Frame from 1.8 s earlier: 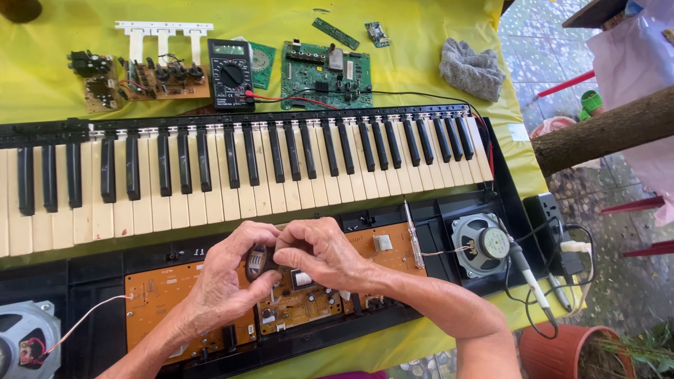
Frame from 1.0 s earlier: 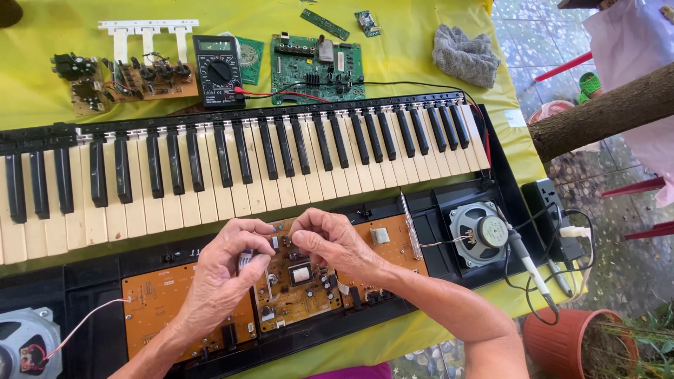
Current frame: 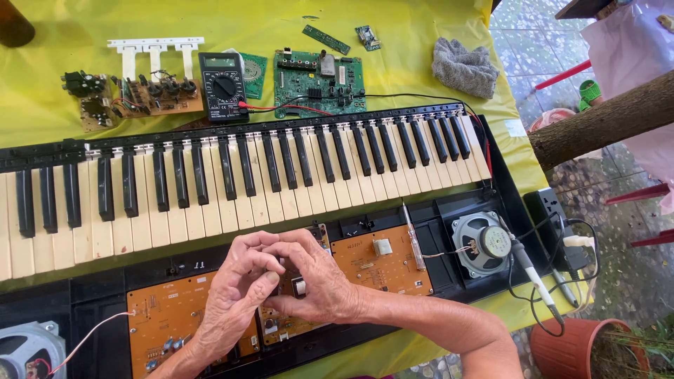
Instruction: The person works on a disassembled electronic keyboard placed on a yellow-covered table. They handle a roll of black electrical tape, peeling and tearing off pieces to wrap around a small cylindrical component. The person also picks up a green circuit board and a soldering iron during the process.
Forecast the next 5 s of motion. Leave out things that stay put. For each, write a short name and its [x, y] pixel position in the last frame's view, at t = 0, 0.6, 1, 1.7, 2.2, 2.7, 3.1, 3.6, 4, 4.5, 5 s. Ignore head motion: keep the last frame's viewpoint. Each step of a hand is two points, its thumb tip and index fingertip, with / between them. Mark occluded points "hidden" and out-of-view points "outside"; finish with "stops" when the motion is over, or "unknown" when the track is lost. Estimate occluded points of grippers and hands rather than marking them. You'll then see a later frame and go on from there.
roll of black electrical tape: [271, 274] [299, 259] [293, 262] [278, 275] [276, 276] [287, 274] [296, 276] [275, 288] [274, 285] [272, 291] [267, 308]
left hand: [274, 274]/[281, 273] [291, 283]/[286, 271] [287, 285]/[285, 276] [281, 295]/[283, 287] [276, 288]/[277, 285] [276, 301]/[279, 297] [275, 297]/[281, 302] [253, 289]/[262, 298] [274, 312]/[270, 293] [278, 310]/[258, 301] [280, 347]/[273, 305]
right hand: [266, 297]/[266, 253] [294, 272]/[285, 243] [289, 276]/[282, 246] [285, 273]/[263, 274] [284, 277]/[259, 272] [282, 290]/[273, 254] [294, 298]/[289, 248] [281, 290]/[261, 271] [278, 292]/[262, 269] [268, 309]/[265, 266] [270, 335]/[252, 282]

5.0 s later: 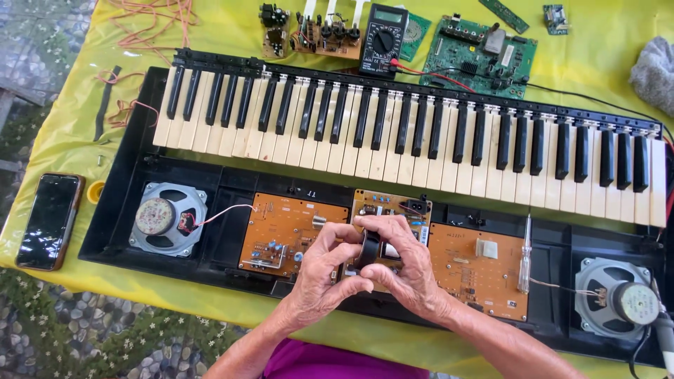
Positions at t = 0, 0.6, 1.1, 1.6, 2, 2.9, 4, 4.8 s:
roll of black electrical tape: [368, 251] [371, 194] [374, 190] [376, 202] [372, 216] [366, 217] [368, 223] [364, 229]
left hand: [370, 288]/[371, 252] [375, 218]/[369, 212] [384, 211]/[372, 205] [389, 227]/[368, 195] [388, 229]/[390, 192] [386, 233]/[379, 190] [379, 246]/[375, 191] [371, 252]/[370, 196]
right hand: [365, 274]/[360, 224] [406, 209]/[393, 172] [393, 188]/[391, 170] [395, 188]/[400, 196] [393, 202]/[397, 210] [384, 201]/[387, 205] [395, 192]/[398, 204] [394, 181]/[400, 192]

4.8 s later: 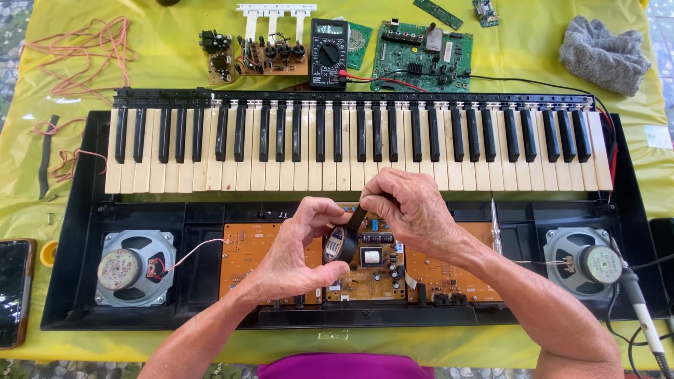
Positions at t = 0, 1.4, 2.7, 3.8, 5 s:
roll of black electrical tape: [339, 246] [328, 245] [334, 278] [341, 240] [427, 197]
left hand: [350, 267]/[340, 212] [332, 248]/[336, 234] [328, 254]/[327, 263] [299, 243]/[303, 239] [289, 238]/[298, 226]
right hand: [360, 194]/[368, 204] [336, 228]/[350, 230] [349, 270]/[331, 231] [341, 263]/[329, 220] [434, 214]/[412, 176]

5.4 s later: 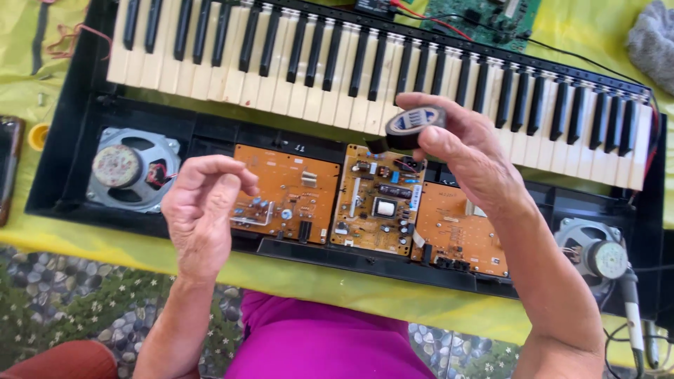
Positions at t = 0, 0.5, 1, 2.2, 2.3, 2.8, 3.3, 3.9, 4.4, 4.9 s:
roll of black electrical tape: [415, 126] [269, 125] [209, 125] [185, 131] [186, 131] [183, 124] [180, 118] [196, 121] [222, 139] [284, 168]
left hand: [234, 175]/[237, 169] [198, 185]/[197, 178] [120, 193]/[117, 180] [166, 187]/[155, 168] [143, 182]/[146, 168] [174, 151]/[163, 144] [173, 140]/[168, 145] [177, 143]/[178, 147] [202, 155]/[208, 152] [257, 174]/[258, 171]
right hand: [424, 133]/[398, 103] [264, 152]/[262, 101] [200, 146]/[199, 106] [176, 153]/[175, 116] [179, 153]/[177, 118] [178, 150]/[170, 108] [175, 147]/[164, 90] [189, 147]/[189, 95] [194, 184]/[193, 92] [261, 211]/[267, 125]

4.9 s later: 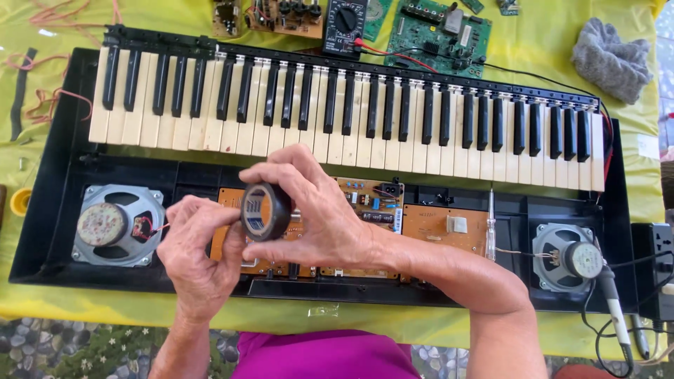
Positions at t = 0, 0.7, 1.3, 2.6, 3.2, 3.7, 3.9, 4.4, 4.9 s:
roll of black electrical tape: [265, 212] [396, 288] [435, 290] [427, 270] [409, 272] [359, 285] [340, 295] [310, 314] [274, 308]
left hand: [240, 219]/[242, 216] [372, 287]/[369, 280] [406, 292]/[404, 284] [399, 267]/[396, 257] [382, 269]/[378, 258] [334, 289]/[331, 280] [315, 308]/[315, 300] [287, 335]/[287, 329] [251, 342]/[263, 341]
right hand: [246, 258]/[245, 176] [382, 321]/[396, 259] [428, 312]/[443, 270] [415, 303]/[445, 258] [392, 303]/[425, 265] [346, 314]/[375, 272] [334, 324]/[348, 278] [312, 338]/[309, 295] [279, 298]/[266, 288]

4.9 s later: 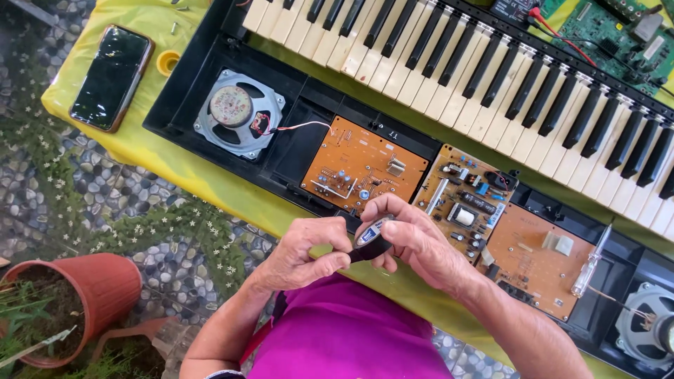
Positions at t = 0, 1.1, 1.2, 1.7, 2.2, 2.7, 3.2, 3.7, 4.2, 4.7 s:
roll of black electrical tape: [373, 238] [319, 232] [315, 225] [286, 194] [262, 185] [261, 175] [270, 173] [255, 156] [223, 147] [219, 148]
left hand: [348, 258]/[353, 263] [270, 281]/[304, 247] [263, 278]/[302, 238] [265, 202]/[267, 206] [242, 197]/[244, 202] [242, 190]/[251, 197] [252, 187]/[260, 171] [270, 202]/[210, 160] [201, 162]/[200, 159] [204, 167]/[204, 164]
right hand: [386, 230]/[362, 220] [319, 231]/[311, 220] [311, 229]/[305, 216] [273, 191]/[275, 192] [265, 199]/[252, 181] [246, 212]/[244, 181] [245, 203]/[234, 182] [240, 192]/[224, 161] [212, 178]/[202, 147] [213, 168]/[207, 144]

